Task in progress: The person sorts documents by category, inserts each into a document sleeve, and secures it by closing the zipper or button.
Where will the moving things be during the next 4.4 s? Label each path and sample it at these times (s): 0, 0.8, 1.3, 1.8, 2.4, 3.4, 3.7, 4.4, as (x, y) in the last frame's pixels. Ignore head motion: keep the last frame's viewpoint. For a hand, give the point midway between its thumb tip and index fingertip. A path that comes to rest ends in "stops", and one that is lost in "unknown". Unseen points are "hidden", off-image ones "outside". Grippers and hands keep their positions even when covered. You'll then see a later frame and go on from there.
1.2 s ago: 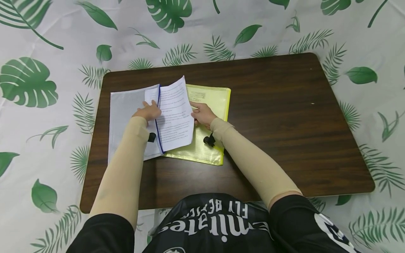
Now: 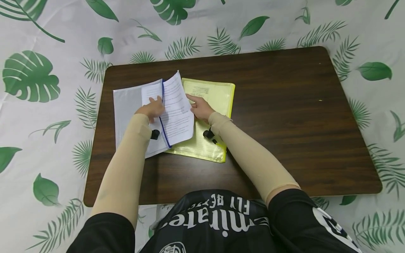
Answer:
white printed document: (170, 112) (164, 113) (158, 116) (153, 118) (150, 118) (143, 118) (140, 118) (134, 119)
right hand: (189, 101) (188, 102) (187, 104) (183, 105) (183, 106) (180, 106) (178, 106) (174, 107)

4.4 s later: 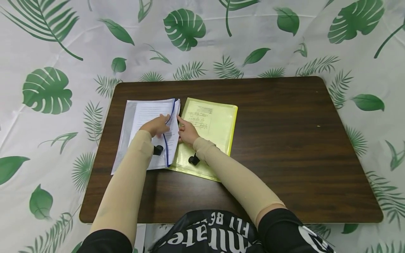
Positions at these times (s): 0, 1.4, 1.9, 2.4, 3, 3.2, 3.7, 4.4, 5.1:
white printed document: (154, 134) (145, 127) (130, 105) stops
clear sleeve with blue zipper: (145, 135) (146, 136) (145, 137) (144, 140) (144, 143) (138, 148) (135, 154) (137, 153) (140, 151)
left hand: (171, 122) (174, 123) (177, 127) unknown
right hand: (180, 123) (177, 119) (183, 103) (180, 106) (175, 102) (178, 103) (179, 116) (175, 119) (172, 128)

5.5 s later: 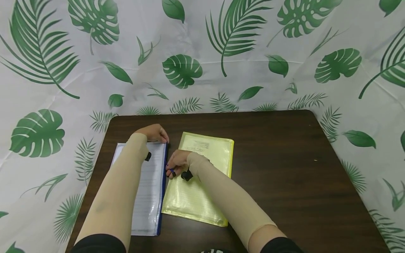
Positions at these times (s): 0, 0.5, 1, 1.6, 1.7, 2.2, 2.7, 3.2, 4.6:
right hand: (169, 168) (168, 170) (168, 177) (168, 180) (169, 182) (169, 183) (169, 188) (169, 190) (169, 195)

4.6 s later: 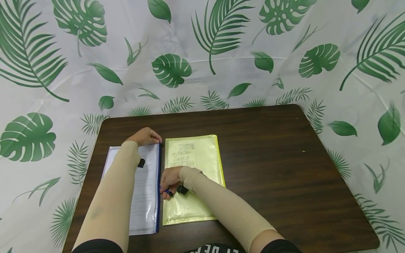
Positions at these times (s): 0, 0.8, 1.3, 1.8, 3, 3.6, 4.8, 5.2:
yellow document sleeve: (193, 179) (193, 181) (194, 181) (194, 183) (194, 186) (196, 188) (198, 193) (198, 194)
right hand: (163, 192) (164, 197) (164, 197) (164, 200) (166, 204) (167, 209) (170, 215) (170, 217)

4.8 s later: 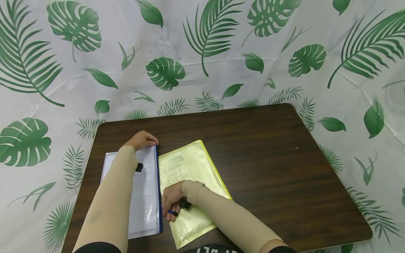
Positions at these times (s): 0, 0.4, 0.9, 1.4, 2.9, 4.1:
right hand: (166, 214) (167, 216) (168, 218) (170, 221) (173, 226) (175, 220)

